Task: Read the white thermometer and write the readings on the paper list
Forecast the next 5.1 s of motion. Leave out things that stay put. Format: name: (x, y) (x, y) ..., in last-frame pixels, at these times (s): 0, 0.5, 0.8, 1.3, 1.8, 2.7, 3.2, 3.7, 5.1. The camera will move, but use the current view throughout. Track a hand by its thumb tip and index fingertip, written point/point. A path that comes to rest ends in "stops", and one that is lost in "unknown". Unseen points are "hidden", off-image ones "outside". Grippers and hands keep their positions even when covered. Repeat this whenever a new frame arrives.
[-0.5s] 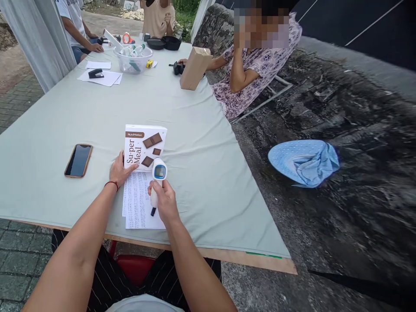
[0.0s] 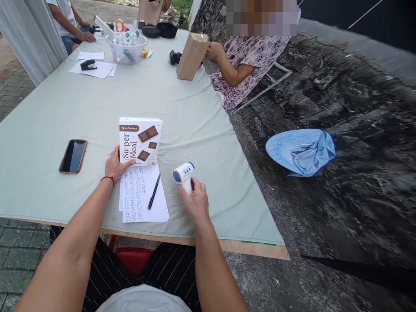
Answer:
white and blue infrared thermometer: (185, 177) (188, 186) stops
black pen: (154, 192) (154, 192) (150, 192) (172, 205) (167, 203) (164, 203) (164, 203) (164, 203) (165, 210)
right hand: (178, 185)/(185, 179) (167, 185)/(162, 179) (163, 186)/(158, 187) (153, 199)/(152, 197) (150, 198)/(150, 201) (149, 198)/(149, 201) (150, 198)/(150, 201) (150, 198)/(151, 201) (157, 194)/(151, 189)

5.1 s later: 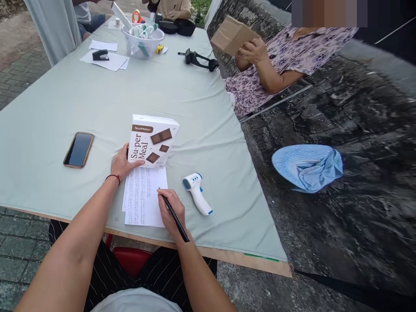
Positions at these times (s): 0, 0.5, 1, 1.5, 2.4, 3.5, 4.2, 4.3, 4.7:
white and blue infrared thermometer: (196, 192) (196, 192) (193, 185) (176, 163) (167, 148) (165, 149) (201, 185) (212, 189) (214, 186)
black pen: (173, 215) (186, 200) stops
right hand: (162, 197)/(156, 191) (179, 187)/(180, 174) (186, 190)/(191, 188) (166, 170)/(162, 166) (157, 153)/(156, 158) (154, 154)/(154, 158) (185, 191)/(178, 192) (192, 197)/(183, 196) (197, 192)/(191, 187)

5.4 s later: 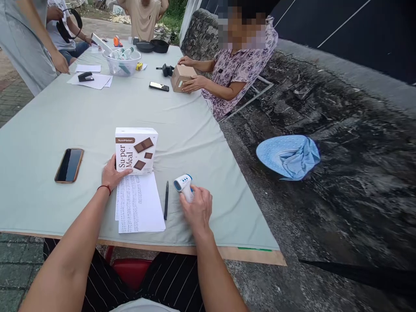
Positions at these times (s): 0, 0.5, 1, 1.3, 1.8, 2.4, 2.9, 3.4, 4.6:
black pen: (166, 200) (167, 201) (173, 203) (169, 208) (161, 206) (156, 210) stops
right hand: (180, 194)/(186, 187) (170, 197)/(166, 188) (169, 197)/(169, 195) (167, 199)/(162, 195) (149, 205)/(150, 204) (147, 207)/(148, 210) stops

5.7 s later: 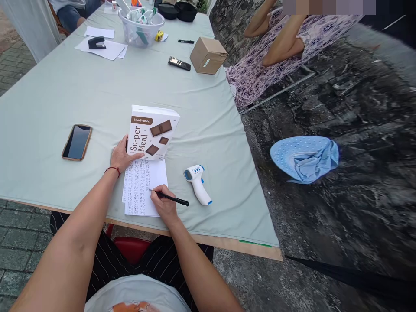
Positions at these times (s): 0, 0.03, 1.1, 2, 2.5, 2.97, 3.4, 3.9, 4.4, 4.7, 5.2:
white and blue infrared thermometer: (198, 184) (198, 184) (198, 184) (198, 184) (198, 184) (194, 177) (187, 171) (166, 151) (161, 143) stops
black pen: (170, 197) (169, 197) (172, 197) (174, 203) (168, 186) stops
left hand: (143, 154)/(133, 137) (143, 154)/(133, 137) (143, 154)/(132, 137) (141, 154)/(131, 137) (141, 153)/(131, 139) (141, 153)/(131, 139) (138, 147)/(131, 137) stops
right hand: (154, 192)/(154, 195) (153, 192)/(154, 195) (155, 192)/(155, 195) (161, 188)/(156, 183) (175, 181)/(164, 169) (188, 184)/(196, 180) (184, 178)/(178, 176) (163, 156)/(160, 160) (157, 148)/(156, 156) stops

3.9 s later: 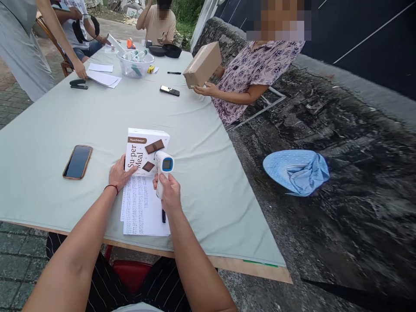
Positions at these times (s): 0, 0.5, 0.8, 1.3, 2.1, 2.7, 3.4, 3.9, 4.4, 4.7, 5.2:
white and blue infrared thermometer: (162, 170) (158, 162) (157, 163) (158, 165) (156, 164) (191, 182) (185, 189) (187, 199) stops
black pen: (163, 211) (163, 211) (163, 211) (163, 211) (163, 211) (163, 211) (163, 211) (163, 211) (166, 216) (160, 223) (167, 218)
left hand: (137, 165)/(131, 156) (138, 166)/(132, 157) (137, 166)/(131, 156) (138, 166)/(132, 156) (137, 166)/(131, 156) (135, 163)/(129, 154) (137, 164)/(130, 155) (139, 167)/(131, 156) (142, 170)/(134, 157) stops
right hand: (160, 173)/(158, 178) (154, 167)/(154, 174) (152, 166)/(152, 174) (152, 165)/(152, 173) (151, 169)/(151, 175) (182, 189)/(176, 198) (181, 199)/(185, 187) (164, 198)/(165, 194) (164, 212)/(167, 202) (163, 211)/(157, 204) (156, 213)/(156, 212)

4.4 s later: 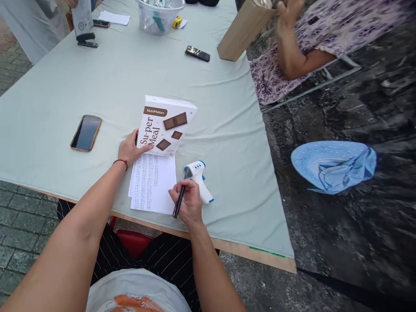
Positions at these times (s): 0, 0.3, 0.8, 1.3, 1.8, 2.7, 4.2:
right hand: (172, 190)/(176, 181) (171, 190)/(165, 182) (163, 191)/(162, 190) (162, 189)/(162, 187) (160, 189)/(160, 192) stops

